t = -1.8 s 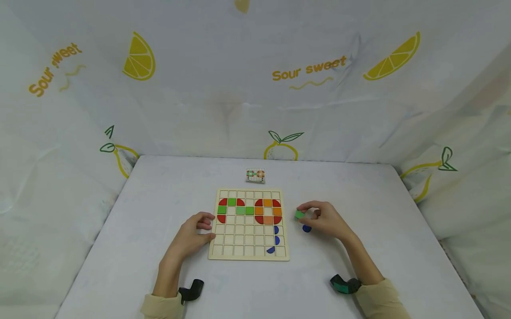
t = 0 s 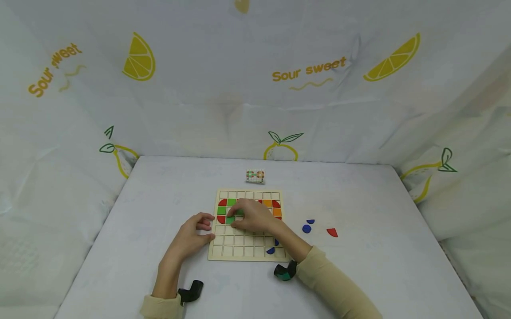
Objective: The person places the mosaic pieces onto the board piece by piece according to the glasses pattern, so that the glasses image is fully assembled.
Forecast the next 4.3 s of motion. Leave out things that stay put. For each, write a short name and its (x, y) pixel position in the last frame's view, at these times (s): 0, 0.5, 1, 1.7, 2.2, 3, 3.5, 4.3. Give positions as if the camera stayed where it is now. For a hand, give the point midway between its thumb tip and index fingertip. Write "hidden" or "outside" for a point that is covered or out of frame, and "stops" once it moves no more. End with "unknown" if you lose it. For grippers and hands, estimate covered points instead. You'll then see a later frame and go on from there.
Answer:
red quarter-circle tile: (332, 232) (332, 232) (332, 232) (332, 232) (332, 232) (333, 231) (325, 228) (269, 220)
right hand: (235, 223) (239, 221) (254, 218) (296, 224) (327, 229) (340, 234) (332, 232) (274, 225)

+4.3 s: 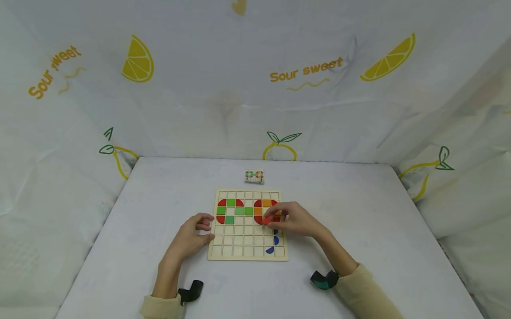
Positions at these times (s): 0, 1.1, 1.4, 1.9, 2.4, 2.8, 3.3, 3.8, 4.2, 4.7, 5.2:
red quarter-circle tile: (267, 220) (241, 220) stops
blue semicircle tile: (310, 220) (310, 220) (310, 220) (310, 220) (310, 220) (310, 220) (310, 220) (309, 219) (310, 220) (309, 220) (287, 215)
right hand: (272, 224) (244, 221) (243, 221) (245, 218) (261, 217) (285, 217) (313, 218) (316, 222) (316, 223) (317, 222) (293, 218)

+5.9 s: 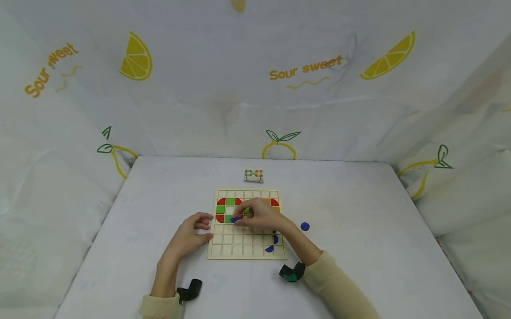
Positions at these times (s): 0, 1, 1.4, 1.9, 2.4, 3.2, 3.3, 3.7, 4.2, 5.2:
blue semicircle tile: (235, 220) (220, 228) stops
right hand: (240, 223) (224, 233) (224, 231) (226, 232) (237, 228) (292, 223) (298, 224) (310, 226) (314, 229) (308, 223)

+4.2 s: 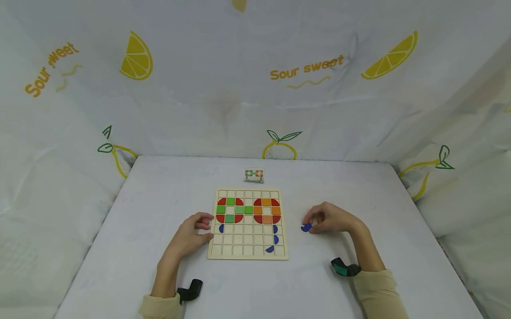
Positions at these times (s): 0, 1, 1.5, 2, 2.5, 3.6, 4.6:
blue semicircle tile: (307, 226) (302, 222) (272, 220) (231, 232) (220, 237) stops
right hand: (314, 230) (308, 224) (277, 223) (236, 234) (224, 239) (237, 234) (292, 216)

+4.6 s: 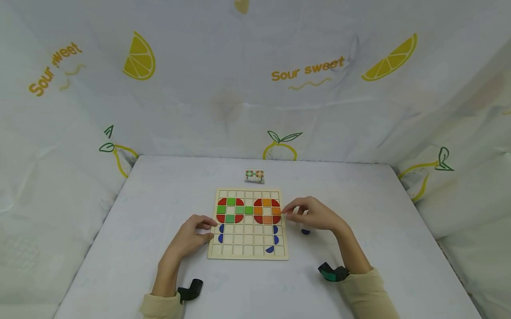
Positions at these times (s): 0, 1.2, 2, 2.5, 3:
blue semicircle tile: (305, 232) (305, 231) (282, 226) (241, 240) (227, 249)
right hand: (292, 217) (312, 235) (287, 231) (246, 245) (231, 252)

